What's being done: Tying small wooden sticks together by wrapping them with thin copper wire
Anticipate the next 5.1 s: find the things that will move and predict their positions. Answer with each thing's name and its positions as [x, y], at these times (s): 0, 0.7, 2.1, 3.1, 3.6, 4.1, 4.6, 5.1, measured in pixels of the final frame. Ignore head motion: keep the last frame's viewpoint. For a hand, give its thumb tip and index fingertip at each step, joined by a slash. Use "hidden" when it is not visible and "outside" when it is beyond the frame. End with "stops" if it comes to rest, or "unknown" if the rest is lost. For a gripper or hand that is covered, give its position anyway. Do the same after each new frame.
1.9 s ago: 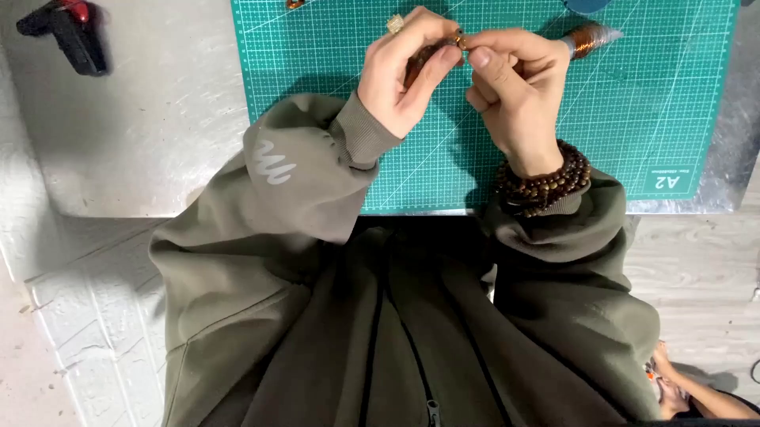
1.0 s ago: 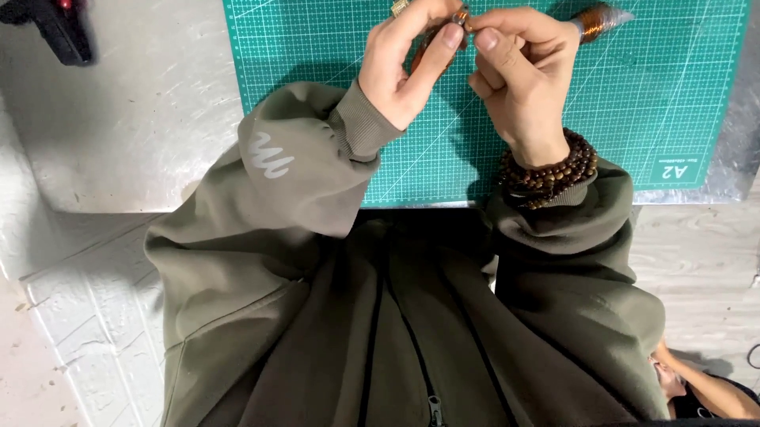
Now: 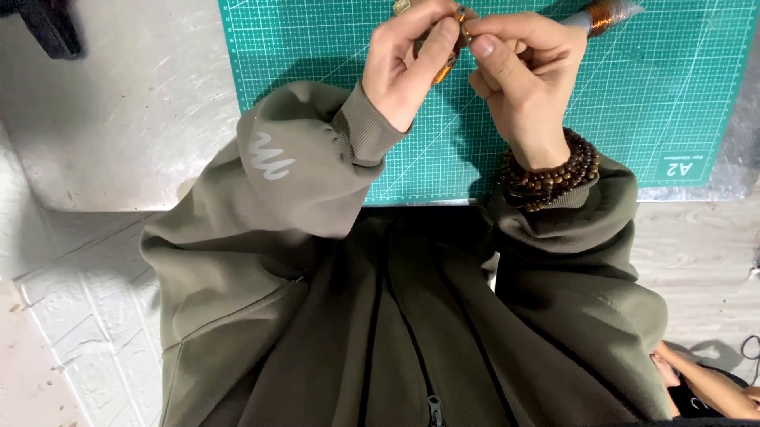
copper-wire-wrapped stick bundle: [449, 45] [452, 51] [453, 53] [451, 39] [452, 52] [447, 40] [433, 38] [438, 35]
left hand: [451, 31]/[472, 16] [461, 37]/[473, 1] [451, 43]/[467, 11] [463, 48]/[481, 7] [447, 37]/[472, 18] [452, 44]/[466, 12] [449, 50]/[463, 24] [461, 39]/[474, 18]
right hand: [483, 42]/[470, 29] [490, 36]/[475, 26] [487, 45]/[473, 35] [498, 36]/[475, 29] [489, 45]/[473, 38] [487, 49]/[470, 37] [499, 39]/[482, 39] [501, 42]/[477, 33]

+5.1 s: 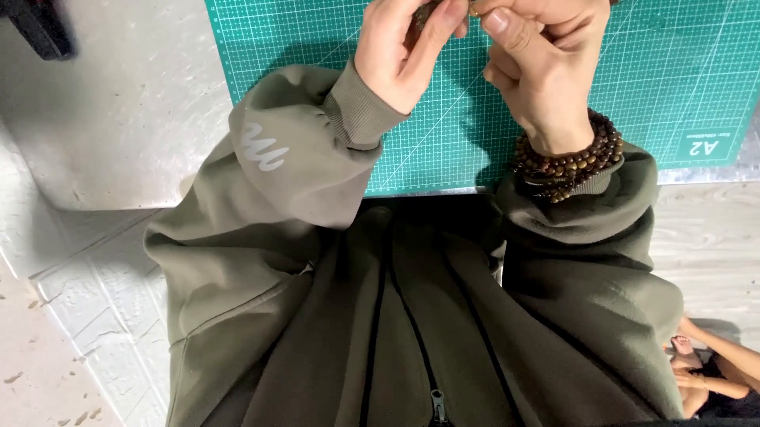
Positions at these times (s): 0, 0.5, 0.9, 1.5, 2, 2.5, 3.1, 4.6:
copper-wire-wrapped stick bundle: [430, 12] [421, 14] [420, 21] [433, 10] [445, 26] [447, 24] [433, 24] [423, 11]
left hand: [456, 16]/outside [448, 14]/outside [453, 20]/outside [452, 22]/outside [444, 18]/outside [444, 13]/outside [443, 24]/outside [444, 14]/outside
right hand: [499, 16]/[472, 7] [495, 16]/[469, 7] [495, 16]/[471, 3] [486, 18]/[468, 4] [482, 23]/[465, 8] [494, 17]/[471, 14] [489, 15]/[474, 11] outside

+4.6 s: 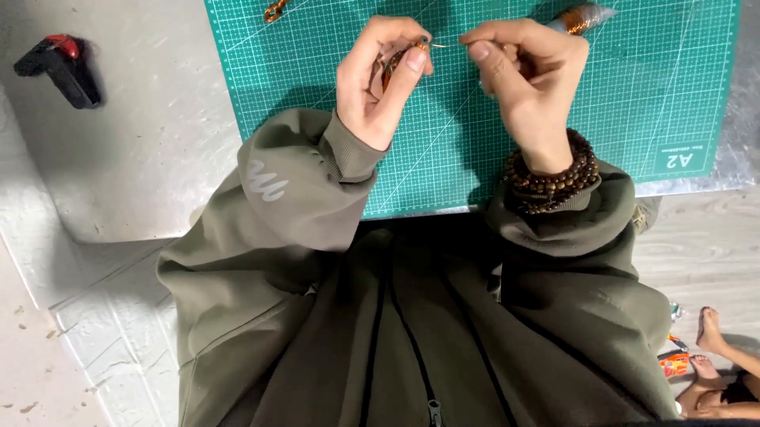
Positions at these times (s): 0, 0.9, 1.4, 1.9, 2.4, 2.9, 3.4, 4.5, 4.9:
copper-wire-wrapped stick bundle: [401, 59] [403, 36] [405, 40] [407, 58] [403, 55] [403, 52] [409, 65] [410, 49] [410, 50]
left hand: [418, 62]/[428, 42] [412, 44]/[424, 11] [420, 50]/[435, 13] [414, 47]/[425, 52] [418, 50]/[428, 45] [420, 54]/[436, 20] [412, 51]/[430, 33] [422, 56]/[427, 27] [425, 57]/[433, 28]
right hand: [475, 42]/[466, 41] [444, 27]/[443, 28] [447, 36]/[439, 33] [443, 50]/[433, 46] [444, 50]/[434, 47] [445, 48]/[435, 46] [441, 55]/[432, 50] [448, 52]/[439, 47] [447, 57]/[438, 50]

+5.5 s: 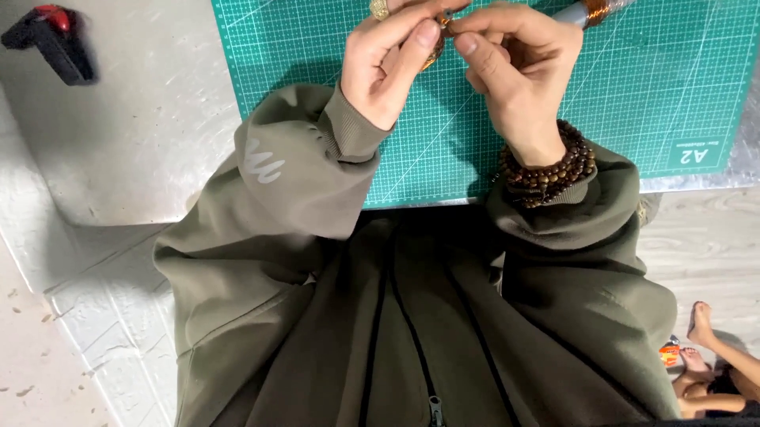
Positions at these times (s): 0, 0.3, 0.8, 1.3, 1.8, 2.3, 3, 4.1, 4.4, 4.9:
copper-wire-wrapped stick bundle: [436, 40] [432, 47] [421, 37] [421, 34] [438, 42] [435, 52] [438, 45] [445, 42] [446, 42] [440, 38]
left hand: [431, 37]/outside [432, 43]/[457, 7] [439, 45]/[448, 24] [435, 43]/[443, 15] [441, 49]/[451, 7] [432, 42]/[454, 9] [438, 40]/[455, 12] [444, 39]/[474, 2] [448, 43]/[471, 6] [456, 43]/outside

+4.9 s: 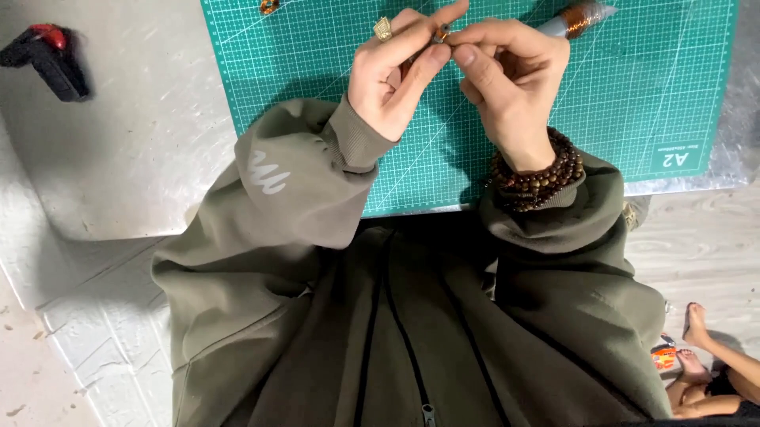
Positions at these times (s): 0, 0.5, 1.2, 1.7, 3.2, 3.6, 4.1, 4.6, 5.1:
left hand: [443, 55]/[457, 13] [427, 56]/[449, 26] [435, 60]/[448, 21] [440, 53]/[452, 18] [435, 54]/[447, 39] [427, 61]/[448, 27] [426, 57]/[448, 35] [427, 57]/[446, 28] [431, 67]/[448, 40]
right hand: [463, 48]/[453, 42] [454, 56]/[446, 51] [462, 50]/[453, 42] [464, 44]/[453, 39] [459, 54]/[450, 47] [458, 52]/[448, 49] [452, 63]/[443, 57] stops

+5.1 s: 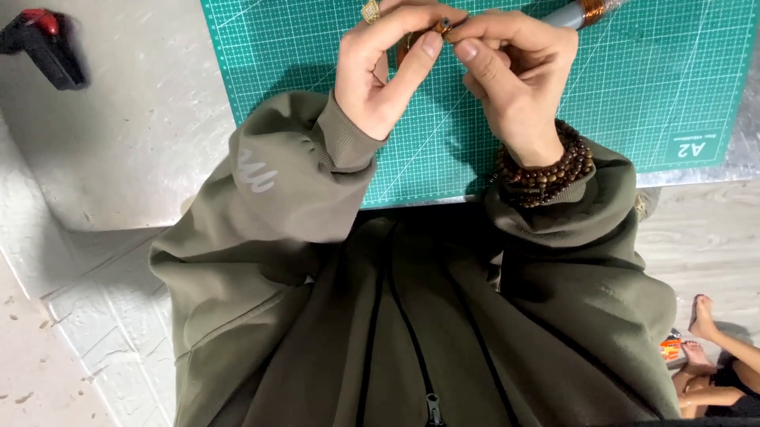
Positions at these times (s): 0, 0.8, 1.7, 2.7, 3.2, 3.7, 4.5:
copper-wire-wrapped stick bundle: [423, 38] [419, 41] [420, 41] [427, 39] [430, 51] [431, 55] [432, 36]
left hand: [436, 50]/[454, 21] [430, 49]/[445, 18] [431, 45]/[444, 21] [443, 44]/outside [432, 44]/[454, 20] [431, 43]/[456, 10] [438, 38]/[455, 17]

